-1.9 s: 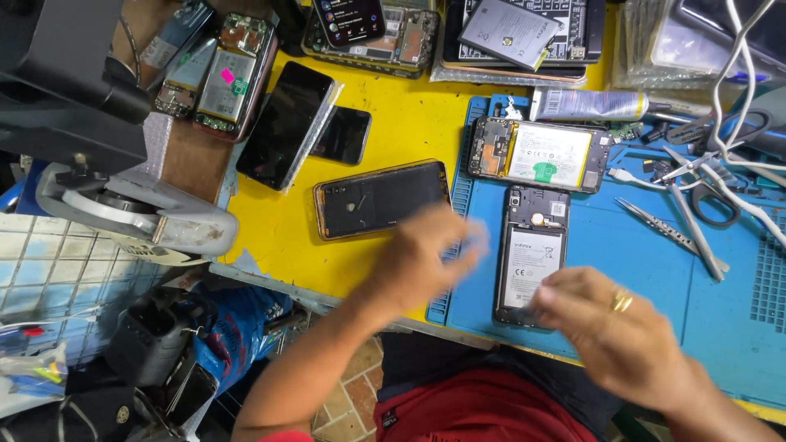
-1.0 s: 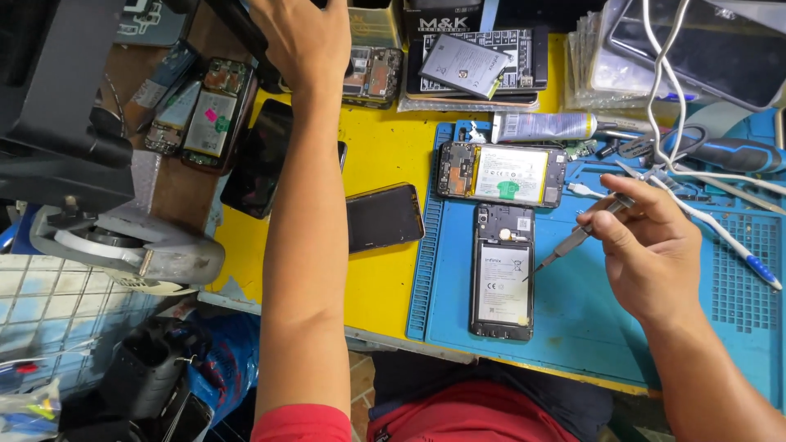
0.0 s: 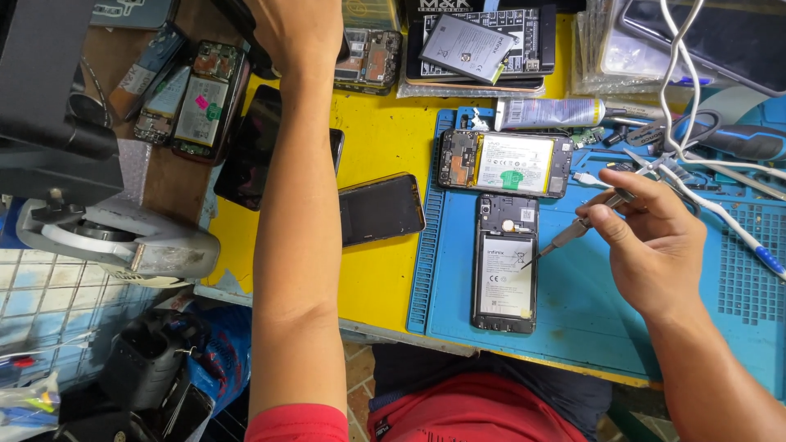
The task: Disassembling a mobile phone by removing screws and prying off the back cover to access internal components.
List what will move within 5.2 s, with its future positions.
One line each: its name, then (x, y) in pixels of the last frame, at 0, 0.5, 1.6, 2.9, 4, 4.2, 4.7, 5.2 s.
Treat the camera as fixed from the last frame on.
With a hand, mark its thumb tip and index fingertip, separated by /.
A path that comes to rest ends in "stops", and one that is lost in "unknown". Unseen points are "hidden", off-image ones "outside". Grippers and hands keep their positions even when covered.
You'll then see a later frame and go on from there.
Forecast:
silver precision screwdriver: (574, 230) (584, 233) (602, 239) (595, 227) (643, 252) stops
left hand: outside (324, 67)/(296, 43) (308, 208)/(310, 205) (352, 240)/(365, 236) (362, 235)/(355, 240) (359, 236)/(352, 240) (364, 228)/(367, 226) (412, 232)/(411, 236)
right hand: (594, 211)/(606, 176) (608, 214)/(625, 177) (633, 221)/(632, 207) (586, 240)/(583, 205) (526, 288)/(548, 244) (565, 272)/(587, 237) (469, 299)/(523, 223) (475, 311)/(528, 218)

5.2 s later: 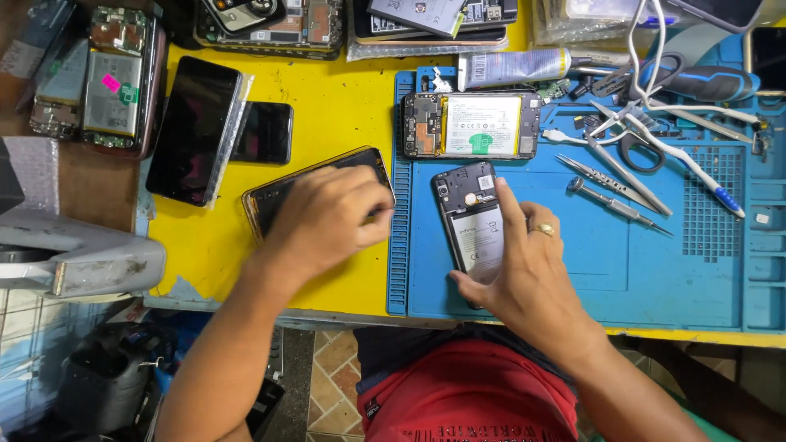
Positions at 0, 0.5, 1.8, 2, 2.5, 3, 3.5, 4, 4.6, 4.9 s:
Infinix phone with exposed battery: (475, 227) (492, 236) (607, 220) (605, 221) (600, 220) (595, 220) (564, 235) stops
dark phone back cover: (307, 184) (307, 184) (459, 245) (481, 260) (475, 265) stops
long silver side button: hidden hidden (431, 183) (431, 183) (435, 181) (443, 203) (461, 224) (464, 226) hidden hidden
left hand: (381, 208)/(381, 213) (432, 181)/(417, 194) (469, 276)/(464, 277) (485, 288)/(491, 287) (425, 190)/(427, 182) (435, 201)/(428, 202) (450, 215)/(446, 225) (455, 216)/(438, 235) (451, 218)/(444, 230) (446, 217)/(452, 214)
right hand: (455, 282)/(502, 181) (481, 282)/(529, 177) (614, 231)/(598, 186) (611, 233)/(599, 186) (614, 235)/(598, 183) (609, 236)/(593, 185) (581, 261)/(567, 203) stops

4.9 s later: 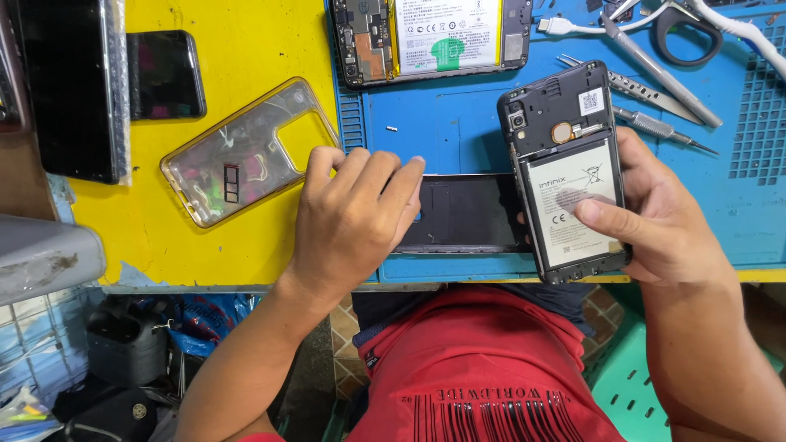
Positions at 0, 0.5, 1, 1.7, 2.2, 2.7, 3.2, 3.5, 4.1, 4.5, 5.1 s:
Infinix phone with exposed battery: (565, 172) (594, 161) (590, 159) (579, 162) (584, 161) (592, 145) (586, 144) (586, 144) (629, 133) (715, 118) (758, 103)
dark phone back cover: (454, 214) (454, 214) (454, 214) (454, 214) (454, 214) (454, 214) (454, 214) (454, 214) (465, 215) (465, 222) (457, 238)
left hand: (411, 167)/(416, 163) (389, 122)/(382, 131) (422, 144)/(417, 156) (441, 155)/(428, 196) (444, 170)/(438, 169) (430, 193)/(425, 190) (430, 178)/(427, 176) (429, 182)/(427, 176) (404, 268)/(383, 166) (412, 272)/(380, 175) (416, 277)/(377, 190)
right hand: (583, 210)/(571, 130) (621, 192)/(596, 115) (617, 192)/(593, 115) (604, 198)/(583, 120) (620, 190)/(586, 113) (682, 157)/(590, 95) (655, 175)/(586, 101) (654, 174)/(585, 102) (715, 120)/(618, 96) outside/(688, 73) outside/(722, 69)

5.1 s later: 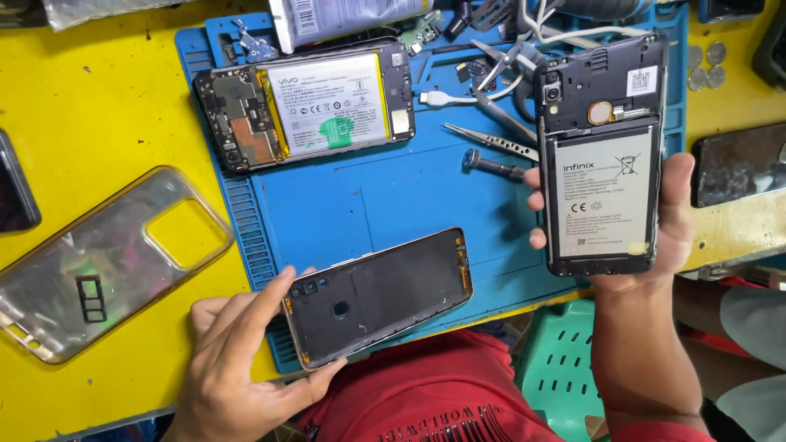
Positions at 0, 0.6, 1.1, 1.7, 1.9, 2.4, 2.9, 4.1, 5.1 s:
Infinix phone with exposed battery: (602, 156) (535, 186) (466, 179) (394, 257) (393, 284) (383, 311) (394, 292) (385, 316) (377, 326)
dark phone back cover: (378, 298) (386, 290) (382, 293) (384, 307) (387, 334) (393, 336) (401, 338) hidden hidden
left hand: (343, 354)/(283, 275) (344, 364)/(275, 264) (337, 371)/(276, 257) (330, 393)/(282, 264) (337, 398)/(279, 267) (334, 415)/(283, 270) (348, 411)/(288, 275) (336, 426)/(280, 281) (335, 324)/(348, 301)
right hand: (690, 159)/(572, 127) (604, 211)/(507, 161) (517, 147)/(425, 161) (456, 303)/(394, 247) (438, 336)/(375, 285) (436, 359)/(371, 316) (443, 326)/(384, 295) (441, 363)/(378, 327) (404, 324)/(361, 278)

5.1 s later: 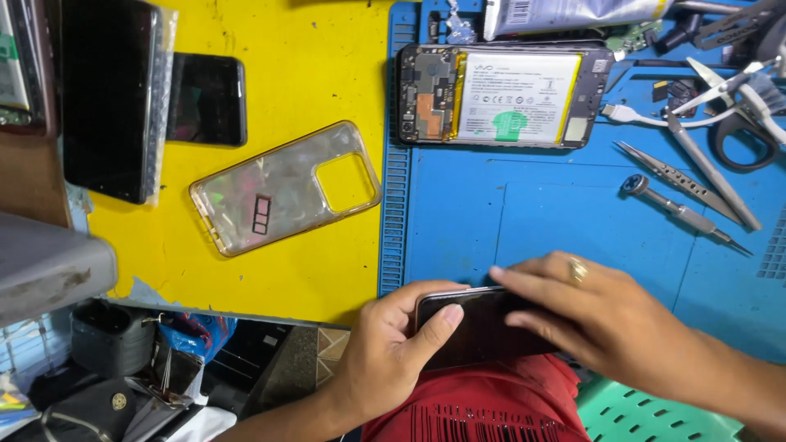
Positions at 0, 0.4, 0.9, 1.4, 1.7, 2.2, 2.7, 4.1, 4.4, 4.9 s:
Infinix phone with exposed battery: (491, 325) (488, 331) (491, 306) (511, 297) (501, 326) (512, 350) (522, 360) (474, 301) (489, 253) (636, 364)
dark phone back cover: hidden (486, 313) (492, 293) (507, 279) (501, 322) (512, 347) (527, 354) (475, 298) (488, 239) (637, 358)
left hand: (456, 311)/(464, 292) (465, 336)/(475, 310) (455, 332)/(458, 288) (449, 339)/(461, 288) (483, 376)/(484, 317) (503, 396)/(509, 356) (514, 392)/(513, 376) (472, 311)/(465, 290) (427, 282)/(422, 251) (562, 385)/(602, 352)
right hand: (516, 333)/(489, 276) (519, 333)/(500, 314) (544, 320)/(526, 287) (572, 292)/(570, 258) (562, 324)/(558, 288) (566, 357)/(556, 320) (562, 364)/(556, 327) (543, 311)/(538, 268) (579, 275)/(570, 231) (620, 390)/(620, 326)

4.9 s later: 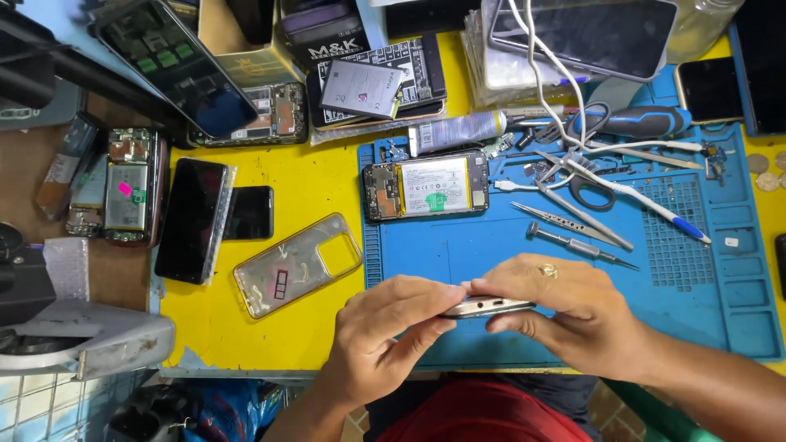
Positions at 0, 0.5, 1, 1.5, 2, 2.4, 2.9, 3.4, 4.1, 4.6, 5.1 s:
Infinix phone with exposed battery: (485, 307) (470, 322) (432, 289) (440, 301) (435, 297) (436, 296) (436, 285) (447, 280) (489, 283) (464, 274) (438, 325)
dark phone back cover: (485, 303) (470, 318) (432, 287) (440, 298) (435, 295) (437, 294) (436, 283) (448, 278) (488, 281) (459, 256) (438, 322)
left hand: (448, 327)/(455, 295) (435, 346)/(445, 310) (425, 305)/(421, 271) (446, 308)/(444, 293) (444, 302)/(440, 287) (446, 299)/(444, 286) (433, 293)/(429, 283) (429, 292)/(425, 282) (462, 317)/(463, 287) (448, 296)/(436, 275) (448, 337)/(451, 308)
right hand: (492, 334)/(473, 286) (492, 337)/(473, 297) (468, 293)/(452, 266) (472, 304)/(453, 277) (459, 298)/(452, 267) (461, 309)/(452, 258) (477, 285)/(462, 257) (504, 282)/(490, 252) (512, 292)/(506, 266) (489, 294)/(485, 277) (471, 330)/(456, 293)

